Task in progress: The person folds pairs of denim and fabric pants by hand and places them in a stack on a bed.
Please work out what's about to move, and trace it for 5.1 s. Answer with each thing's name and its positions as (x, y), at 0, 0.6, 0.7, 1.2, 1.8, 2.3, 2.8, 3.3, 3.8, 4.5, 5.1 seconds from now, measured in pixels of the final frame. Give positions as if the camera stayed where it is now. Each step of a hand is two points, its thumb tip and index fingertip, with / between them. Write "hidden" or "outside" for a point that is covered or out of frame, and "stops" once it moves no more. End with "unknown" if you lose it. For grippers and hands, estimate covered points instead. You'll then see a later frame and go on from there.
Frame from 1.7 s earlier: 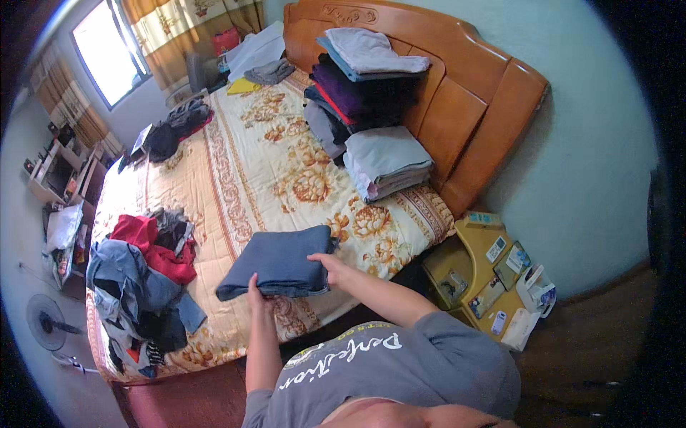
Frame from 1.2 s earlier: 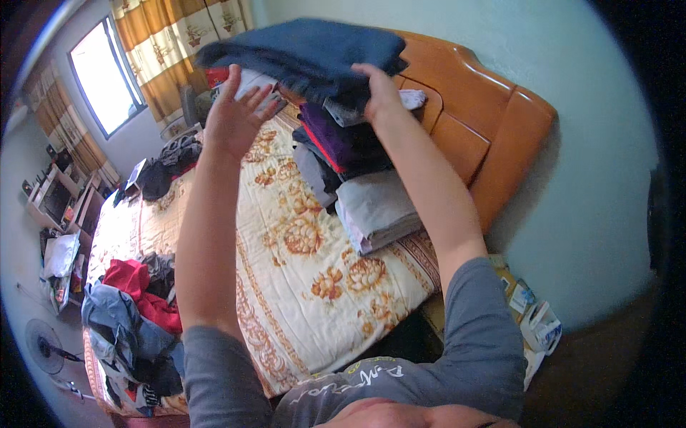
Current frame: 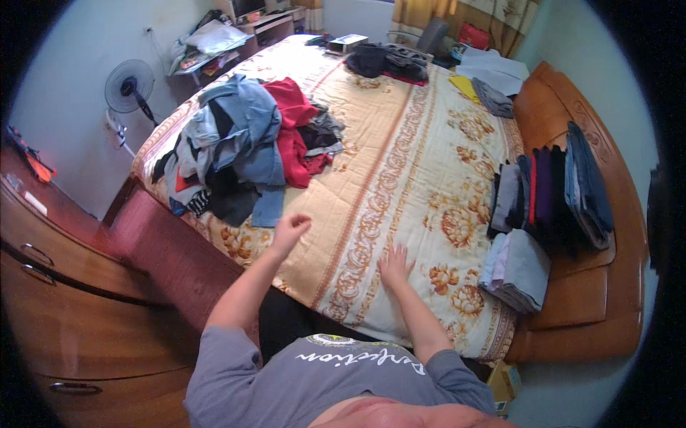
light blue jeans: (251, 126) (252, 119) (252, 117) (241, 136) (260, 161) (288, 195) (303, 237) (357, 287) (429, 324) (447, 212) (373, 256)
left hand: (309, 223)/(310, 220) (257, 140)/(249, 139) (258, 131)/(252, 132) (331, 208)/(339, 206) (344, 239)/(353, 237) (348, 273)/(353, 267) (323, 318)/(324, 314) (343, 249)/(354, 263) (435, 318)/(446, 313) (300, 180)/(314, 174) (260, 236)/(260, 236)
right hand: (381, 262)/(392, 247) (385, 271)/(393, 257) (385, 271)/(393, 256) (391, 251)/(380, 245) (414, 302)/(408, 307) (403, 243)/(409, 234) (331, 239)/(332, 232) (390, 298)/(388, 297) (391, 306)/(376, 294) (458, 261)/(479, 252) (433, 309)/(444, 290)

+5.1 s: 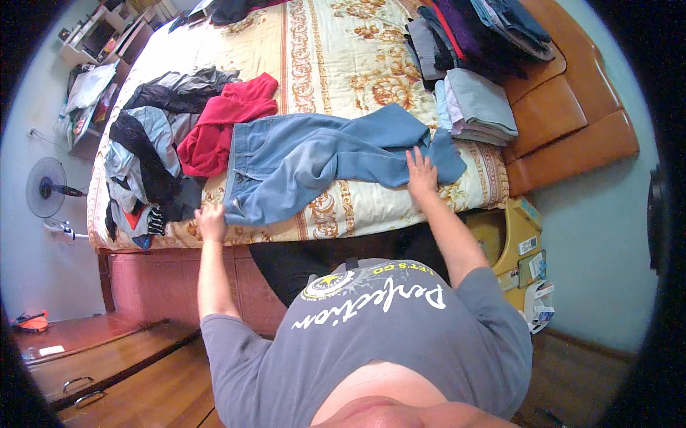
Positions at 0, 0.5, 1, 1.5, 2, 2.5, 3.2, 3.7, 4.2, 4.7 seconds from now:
light blue jeans: (322, 158) (321, 174) (325, 169) (350, 174) (352, 183) (350, 180) (349, 177) (340, 174) (331, 172) (345, 172)
left hand: (219, 212)/(219, 211) (217, 207)/(213, 193) (295, 211)/(301, 197) (299, 215)/(311, 193) (302, 229)/(314, 207) (305, 233)/(316, 209) (308, 145)/(308, 137) (273, 131)/(277, 122) (265, 135)/(262, 129) (256, 135)/(255, 125)
right hand: (411, 178)/(410, 156) (415, 200)/(417, 182) (440, 187)/(439, 185) (471, 184)/(474, 171) (466, 190)/(474, 179) (479, 168)/(485, 166) (421, 125)/(417, 114) (415, 144)/(409, 133) (390, 114)/(390, 116) (417, 162)/(418, 155)

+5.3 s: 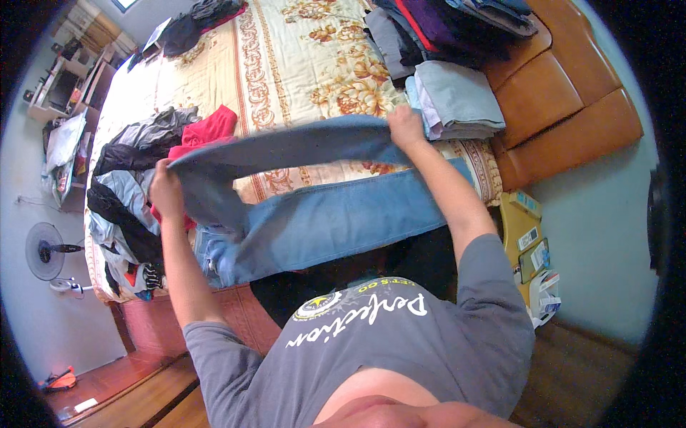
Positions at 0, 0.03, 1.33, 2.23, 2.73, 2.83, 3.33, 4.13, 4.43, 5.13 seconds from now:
light blue jeans: (316, 209) (316, 208) (352, 214) (346, 213) (319, 220) (315, 224) (302, 225) (308, 230) (290, 216) (289, 214)
left hand: (171, 170)/(170, 161) (168, 172)/(167, 163) (257, 261)/(257, 257) (290, 259)/(290, 247) (280, 271)/(277, 258) (249, 274)/(241, 272) (205, 266)/(206, 265) (220, 249)/(209, 250) (199, 239)/(191, 235) (203, 239)/(195, 241)
right hand: (395, 123)/(395, 123) (397, 119)/(396, 117) (464, 193)/(469, 180) (480, 163)/(484, 158) (348, 249)/(341, 228) (347, 251)/(337, 231) (306, 253)/(294, 247) (278, 197)/(288, 189) (270, 160)/(271, 165) (287, 185)/(283, 162)

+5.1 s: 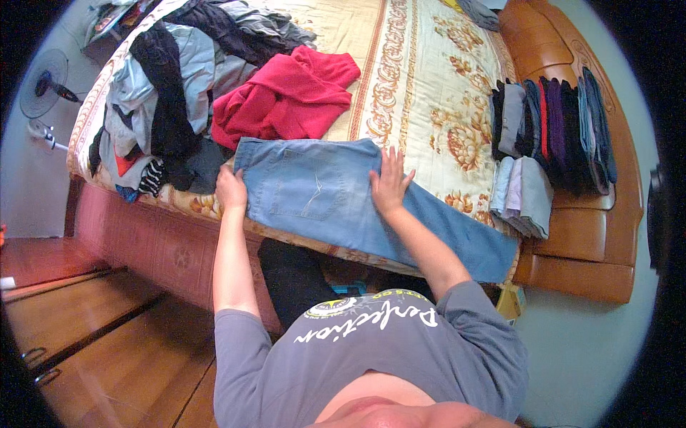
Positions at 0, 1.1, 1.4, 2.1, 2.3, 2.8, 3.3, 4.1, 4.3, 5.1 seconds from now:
light blue jeans: (359, 201) (380, 214) (382, 216) (385, 218) (403, 226) (415, 229) (425, 233) (416, 228) (411, 227) (407, 229)
left hand: (243, 169)/(231, 165) (368, 145)/(353, 142) (358, 140)/(347, 141) unknown
right hand: (372, 173)/(385, 151) (428, 202)/(436, 207) (432, 202)/(437, 204) (503, 252)/(509, 253) (503, 252)/(506, 253) (500, 260)/(499, 261) (453, 277)/(461, 270) (493, 254)/(505, 252) (502, 254)/(503, 255) (502, 251)/(503, 253)

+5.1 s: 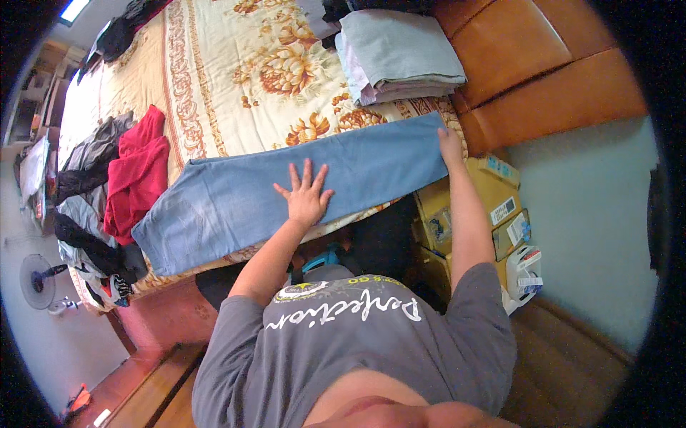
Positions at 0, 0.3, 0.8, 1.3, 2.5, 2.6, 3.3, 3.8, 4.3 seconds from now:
light blue jeans: (289, 190) (291, 191) (287, 191) (271, 196) (269, 193) (251, 204) (235, 200) (253, 194) (256, 195)
left hand: (333, 193)/(326, 168) (359, 193)/(354, 167) (347, 172)/(334, 144) (273, 202)/(260, 180) (329, 182)/(346, 173) (298, 170)/(333, 165) (243, 188)/(240, 192) (264, 179)/(266, 184) (266, 181)/(264, 186)
right hand: (436, 129)/(444, 129) (426, 117)/(436, 115) (421, 119)/(433, 118) (427, 116)/(439, 115) (406, 141)/(403, 119) (355, 167)/(352, 136) (332, 154)/(344, 148) (361, 134)/(366, 129) (376, 158)/(383, 163)

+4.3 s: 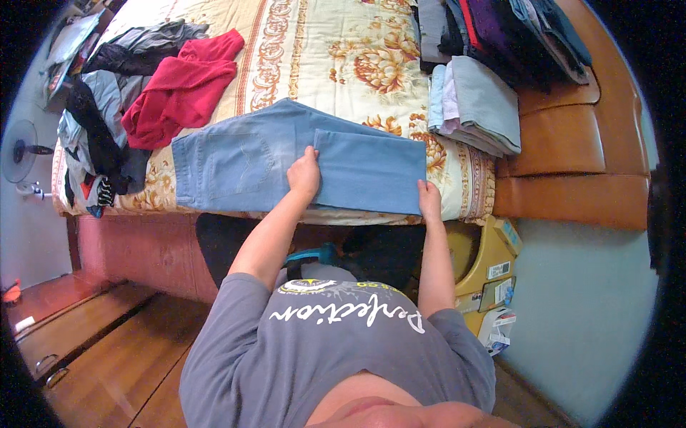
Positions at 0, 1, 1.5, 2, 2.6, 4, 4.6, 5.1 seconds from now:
light blue jeans: (298, 163) (293, 159) (288, 163) (291, 160) (279, 161) (358, 159) (325, 157) (325, 156)
left hand: (317, 154)/(311, 157) (327, 195)/(309, 171) (319, 193)/(304, 176) (316, 201)/(310, 187) (203, 180)/(208, 176) (312, 172)/(301, 168) (285, 201)/(280, 184) (281, 196)/(276, 194)
right hand: (420, 181)/(421, 188) (330, 146)/(333, 133) (322, 148)/(330, 129) (411, 169)/(423, 149) (244, 188)/(243, 170) (407, 175)/(421, 169) (368, 199)/(374, 182) (379, 192)/(379, 186)

